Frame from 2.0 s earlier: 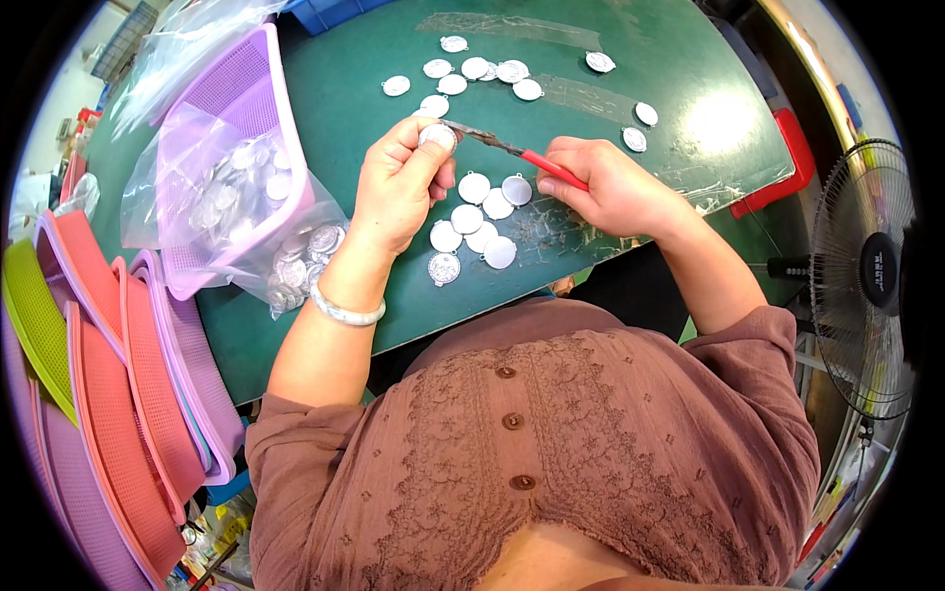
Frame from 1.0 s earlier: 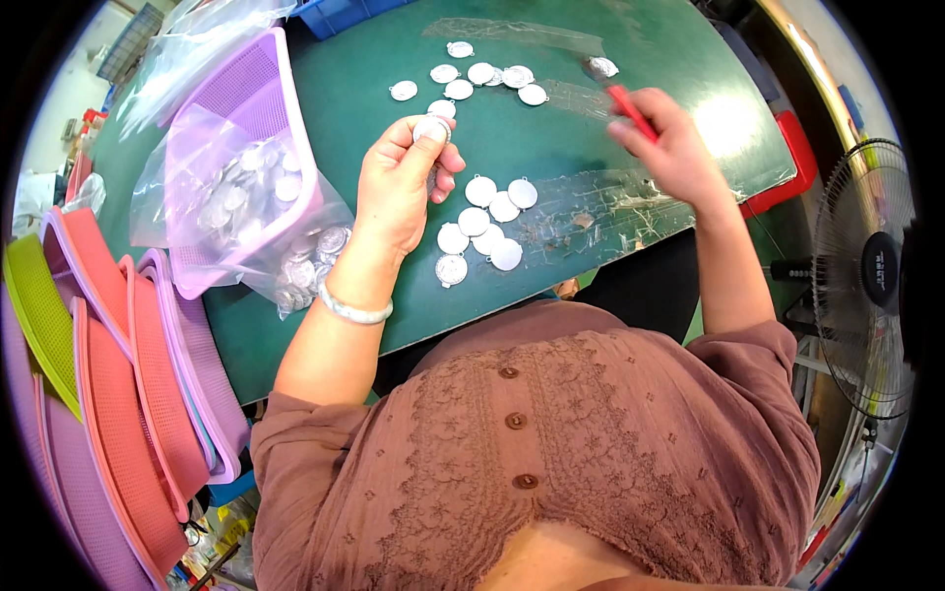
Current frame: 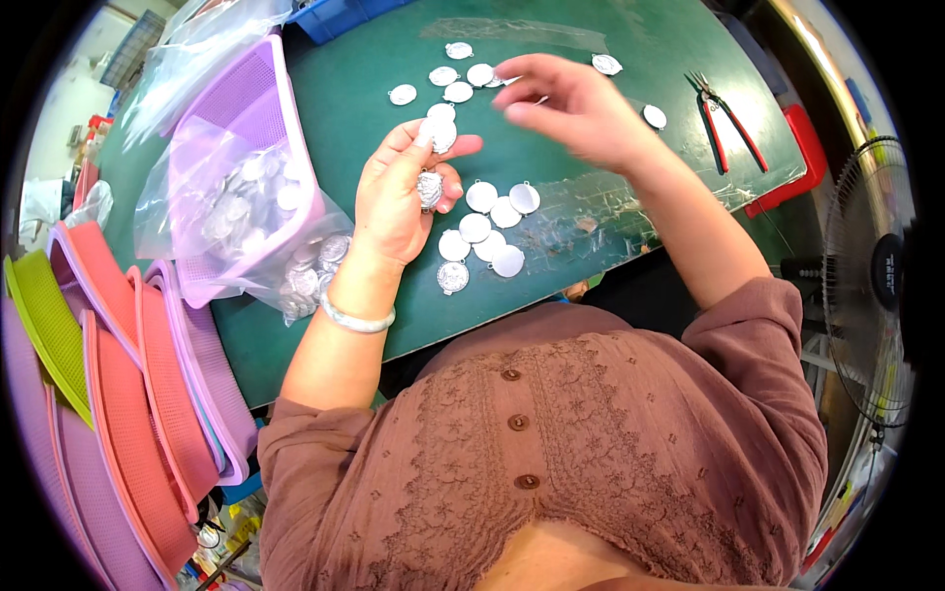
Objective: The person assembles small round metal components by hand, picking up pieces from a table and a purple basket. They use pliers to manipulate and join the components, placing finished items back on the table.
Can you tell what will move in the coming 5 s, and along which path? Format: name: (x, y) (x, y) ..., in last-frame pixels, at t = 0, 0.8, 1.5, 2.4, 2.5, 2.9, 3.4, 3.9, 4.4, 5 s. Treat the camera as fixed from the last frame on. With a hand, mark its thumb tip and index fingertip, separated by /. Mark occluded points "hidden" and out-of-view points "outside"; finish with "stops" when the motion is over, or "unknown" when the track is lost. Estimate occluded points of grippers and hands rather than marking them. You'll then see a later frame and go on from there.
handful of silver metal discs: (428, 189) (411, 182) (414, 186) (396, 186) (395, 185) (397, 184) (413, 183) (417, 184) (409, 187) (415, 168)
round silver metal disc: (437, 134) (414, 132) (400, 145) hidden hidden hidden hidden hidden hidden hidden
round silver metal disc: (442, 114) (442, 114) (442, 114) (462, 134) (462, 137) (465, 130) stops
left hand: (422, 133)/(444, 128) (385, 135)/(428, 123) (408, 132)/(425, 138) (384, 138)/(388, 134) (381, 137)/(389, 136) (384, 133)/(393, 135) (418, 138)/(418, 138) (416, 134)/(420, 135) (410, 141)/(413, 135) (443, 145)/(436, 137)
right hand: (518, 110)/(501, 75) (454, 129)/(428, 103) (475, 108)/(442, 83) (451, 142)/(414, 109) (446, 146)/(410, 110) (442, 141)/(409, 91) (448, 128)/(423, 82) (449, 126)/(427, 85) (551, 94)/(542, 54) (722, 125)/(730, 107)

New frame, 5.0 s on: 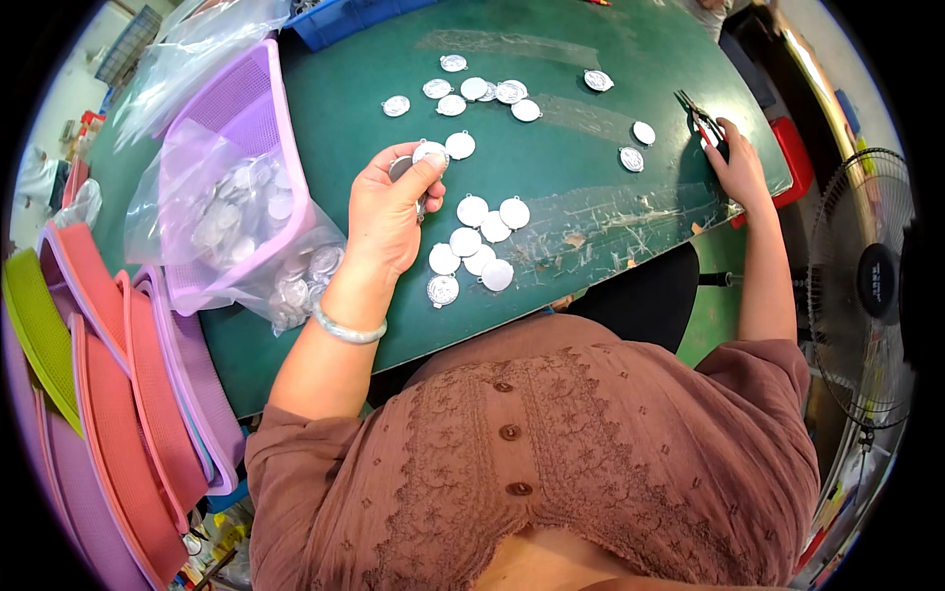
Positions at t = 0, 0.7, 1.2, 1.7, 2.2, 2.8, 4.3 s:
red-handled pliers: (704, 123) (539, 155) (527, 164) (527, 169) (530, 172) (685, 88) (705, 123)
handful of silver metal discs: (409, 180) (413, 174) (417, 176) (417, 177) (417, 178) (410, 169) (417, 199)
round silver metal disc: (430, 157) (439, 165) (442, 173) (444, 176) (445, 176) (437, 164) hidden
left hand: (437, 158)/(430, 150) (450, 161)/(449, 157) (456, 165)/(453, 159) (464, 168)/(455, 161) (464, 170)/(456, 160) (447, 157)/(448, 152) (430, 153)/(432, 151)
right hand: (711, 142)/(720, 123) (565, 186)/(560, 138) (551, 198)/(550, 148) (549, 196)/(549, 163) (552, 198)/(549, 177) (678, 100)/(689, 87) (461, 134)/(451, 114)

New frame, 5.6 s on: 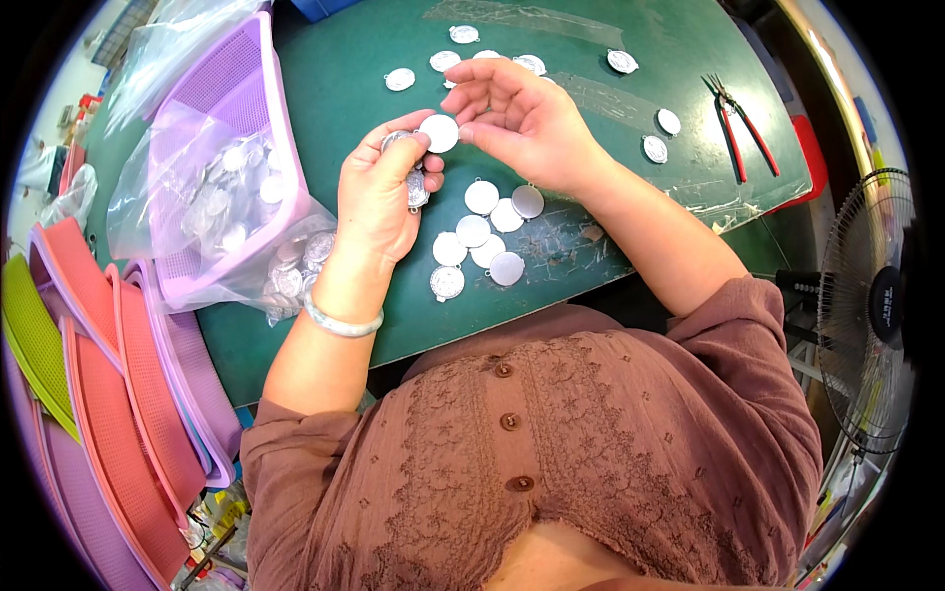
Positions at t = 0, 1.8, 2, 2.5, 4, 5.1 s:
round silver metal disc: (452, 83) (444, 123) (448, 123) (441, 119) hidden hidden
round silver metal disc: hidden hidden hidden hidden (468, 107) (463, 133)
left hand: (427, 133)/(430, 117) (424, 126)/(428, 133) (426, 128)/(431, 132) (426, 123)/(433, 114) (415, 134)/(421, 125) (447, 141)/(445, 140)
right hand: (467, 131)/(448, 82) (474, 116)/(458, 50) (471, 119)/(456, 54) (468, 124)/(457, 46) (490, 111)/(454, 61) (468, 138)/(441, 65)

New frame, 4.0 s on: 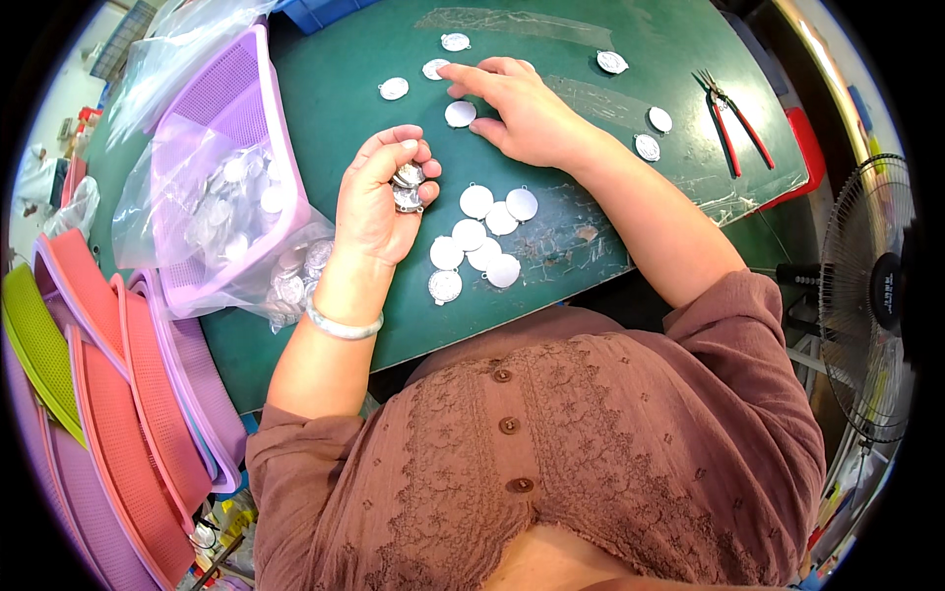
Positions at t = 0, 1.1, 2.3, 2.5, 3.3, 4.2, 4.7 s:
red-handled pliers: (727, 115) (727, 115) (727, 115) (727, 115) (727, 115) (688, 96) (514, 145)
handful of silver metal discs: (408, 188) (421, 194) (100, 208) hidden hidden hidden hidden
round silver metal disc: (461, 114) (456, 140) (474, 115) (471, 115) (479, 126) (430, 137) (428, 132)
left hand: (409, 142)/(414, 133) (440, 148)/(439, 147) (102, 157)/(111, 157) (127, 148)/(140, 156) (479, 123)/(482, 113) (441, 134)/(448, 130) (439, 130)/(448, 129)
right hand: (483, 117)/(445, 69) (461, 144)/(432, 73) (482, 107)/(458, 70) (486, 109)/(455, 68) (649, 81)/(646, 39) (680, 117)/(681, 77) (545, 183)/(543, 114)

